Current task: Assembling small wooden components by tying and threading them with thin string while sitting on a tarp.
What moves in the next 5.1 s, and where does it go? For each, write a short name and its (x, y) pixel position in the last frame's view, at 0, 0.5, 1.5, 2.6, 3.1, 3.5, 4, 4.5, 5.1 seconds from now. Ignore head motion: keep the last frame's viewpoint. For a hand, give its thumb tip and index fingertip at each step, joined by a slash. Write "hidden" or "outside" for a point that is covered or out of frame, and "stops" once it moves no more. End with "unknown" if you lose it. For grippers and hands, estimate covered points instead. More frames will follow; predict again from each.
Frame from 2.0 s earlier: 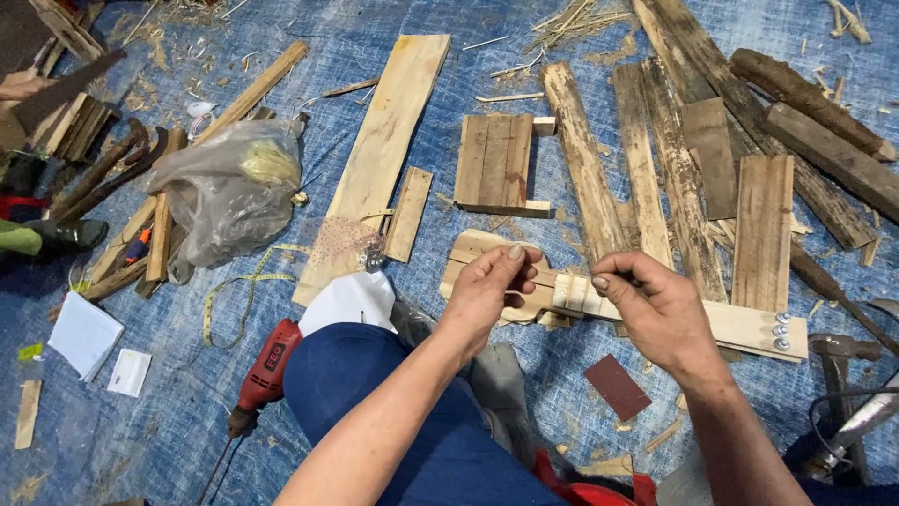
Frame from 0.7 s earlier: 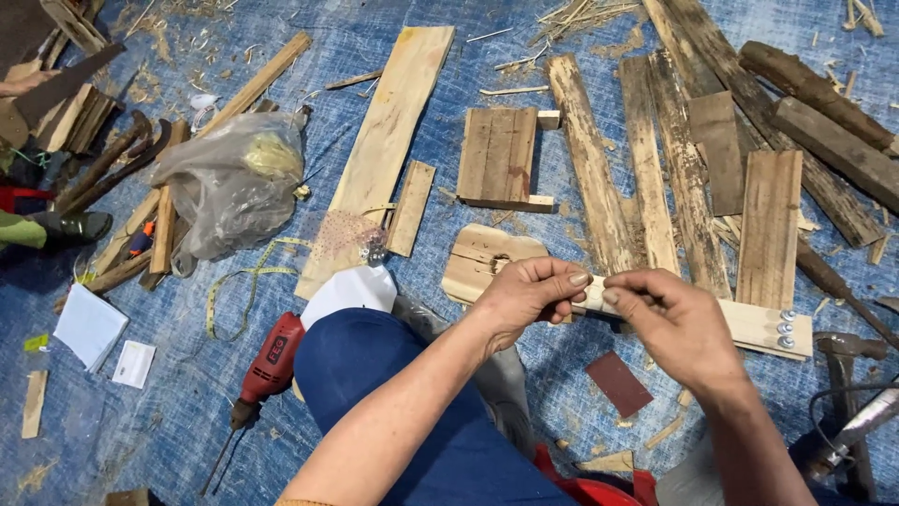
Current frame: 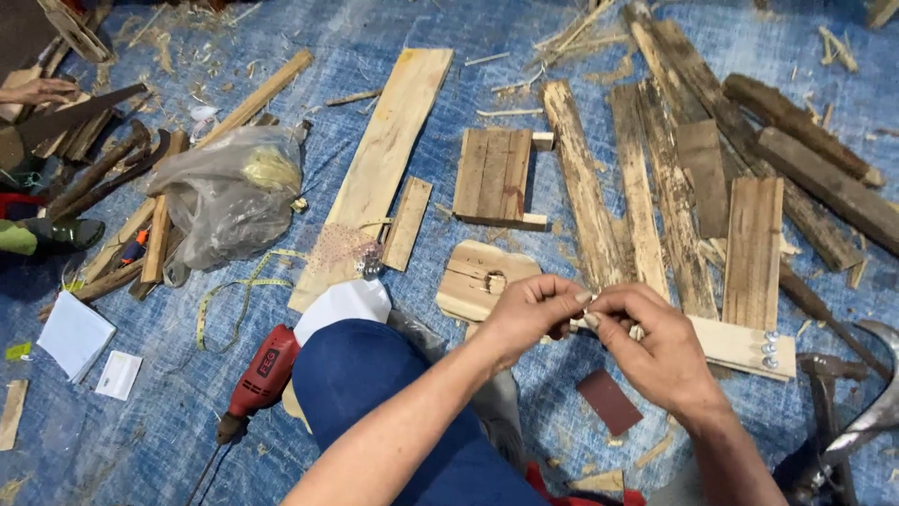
thin translucent string: (589, 308) (579, 286) (588, 283) (592, 287) stops
left hand: (585, 297)/(581, 298) (578, 285)/(578, 281) (583, 271)/(594, 283) (582, 282)/(585, 273) (584, 278)/(585, 269) (594, 283)/(595, 270) (594, 286)/(592, 274) (579, 282)/(575, 272) (585, 286)/(585, 274)
right hand: (597, 320)/(591, 310) (585, 290)/(580, 287) (599, 292)/(591, 285) (612, 294)/(598, 284) (608, 285)/(600, 272) (596, 285)/(600, 272) (600, 287)/(604, 272) (608, 285)/(601, 275) (606, 290)/(603, 280)

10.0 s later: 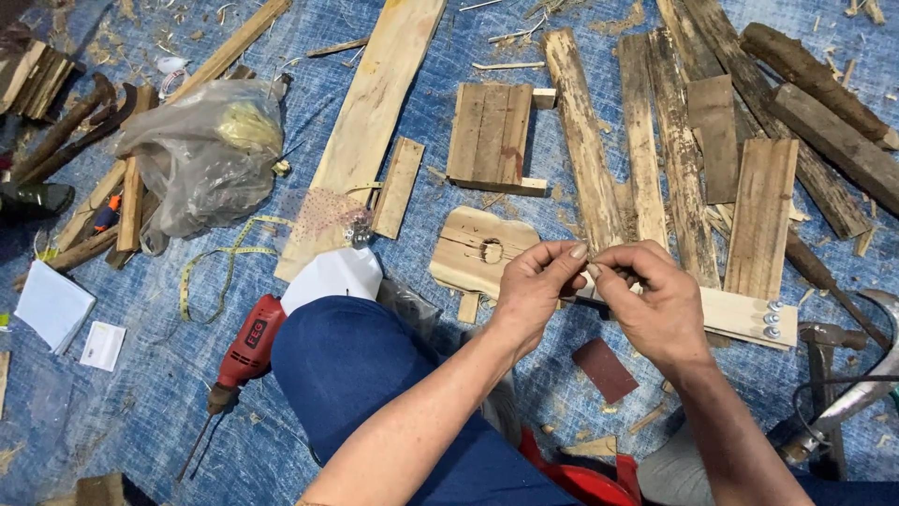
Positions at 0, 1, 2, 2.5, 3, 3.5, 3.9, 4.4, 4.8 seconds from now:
thin translucent string: (587, 260) (602, 265) (594, 251) (583, 261) (599, 261) (610, 269) (612, 270) (598, 265) (618, 272)
left hand: (583, 250)/(583, 251) (590, 263)/(594, 256) (569, 252)/(575, 245) (573, 248)/(573, 244) (586, 261)/(589, 253) (594, 267)/(604, 259) (599, 275)/(613, 271) (587, 257)/(592, 252) (600, 277)/(612, 270)
right hand: (598, 273)/(597, 263) (613, 260)/(626, 251) (643, 247)/(651, 222) (600, 276)/(598, 263) (616, 258)/(610, 251) (611, 274)/(607, 266) (610, 278)/(604, 272) (610, 265)/(606, 263) (623, 261)/(626, 264)

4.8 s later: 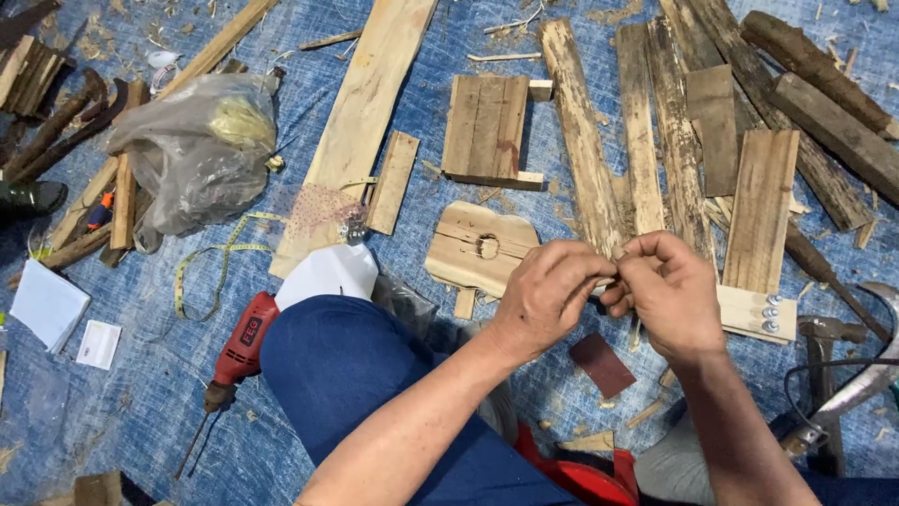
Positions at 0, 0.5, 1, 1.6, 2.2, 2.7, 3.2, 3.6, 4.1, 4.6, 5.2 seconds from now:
thin translucent string: (617, 264) (598, 268) (595, 270) (586, 264) (574, 257) (578, 256) (574, 254) (575, 255) (574, 254) (578, 254) (587, 256)
left hand: (598, 270)/(610, 264) (587, 261)/(593, 253) (589, 268)/(587, 260) (578, 257)/(577, 247) (571, 252)/(565, 246) (571, 248)/(565, 240) (568, 244)/(562, 239) (573, 247)/(566, 240) (563, 245)/(558, 239) (575, 246)/(568, 241) (578, 248)/(572, 242)
right hand: (621, 253)/(625, 255) (609, 272)/(596, 269) (609, 276)/(594, 274) (604, 279)/(595, 262) (584, 272)/(574, 262) (592, 265)/(583, 254) (590, 264)/(580, 254) (589, 264)/(581, 256) (591, 266)/(581, 255) (593, 264)/(584, 256) (600, 263)/(592, 259)

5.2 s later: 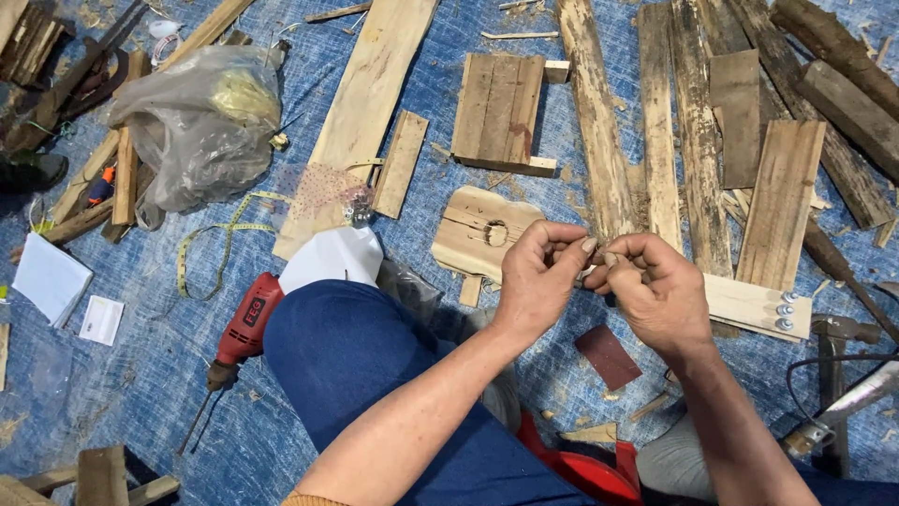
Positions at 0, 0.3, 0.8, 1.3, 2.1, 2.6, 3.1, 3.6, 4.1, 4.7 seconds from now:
right hand: (612, 258)/(604, 254) (612, 262)/(602, 256) (615, 269)/(603, 258) (616, 264)/(606, 258) (621, 266)/(607, 256) (624, 257)/(617, 245) (640, 253)/(640, 245) (602, 263)/(601, 251) (604, 255)/(605, 241) (609, 252)/(604, 249)

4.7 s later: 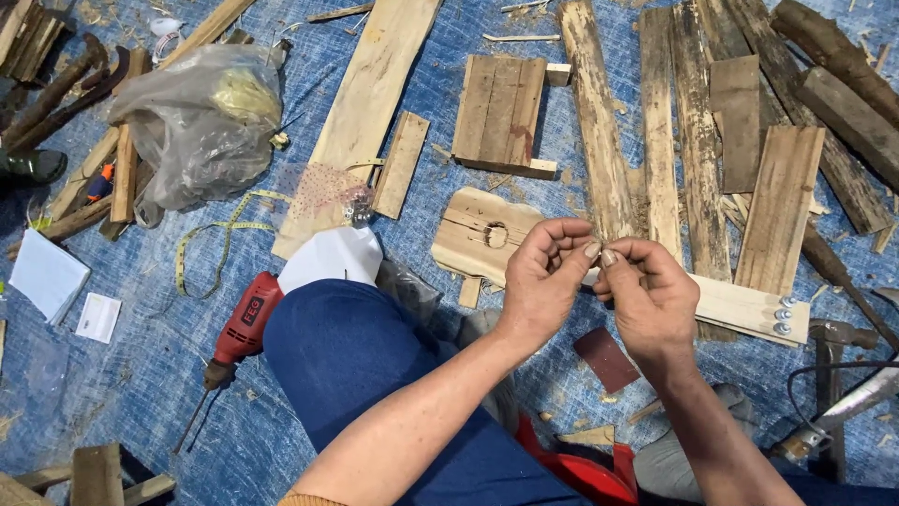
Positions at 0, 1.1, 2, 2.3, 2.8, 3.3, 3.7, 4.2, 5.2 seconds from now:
right hand: (611, 255)/(607, 251) (614, 253)/(618, 247) (618, 258)/(614, 244) (617, 259)/(613, 243) (618, 263)/(612, 250) (617, 257)/(613, 251) (614, 258)/(611, 251) (617, 254)/(614, 249) (643, 257)/(637, 214)

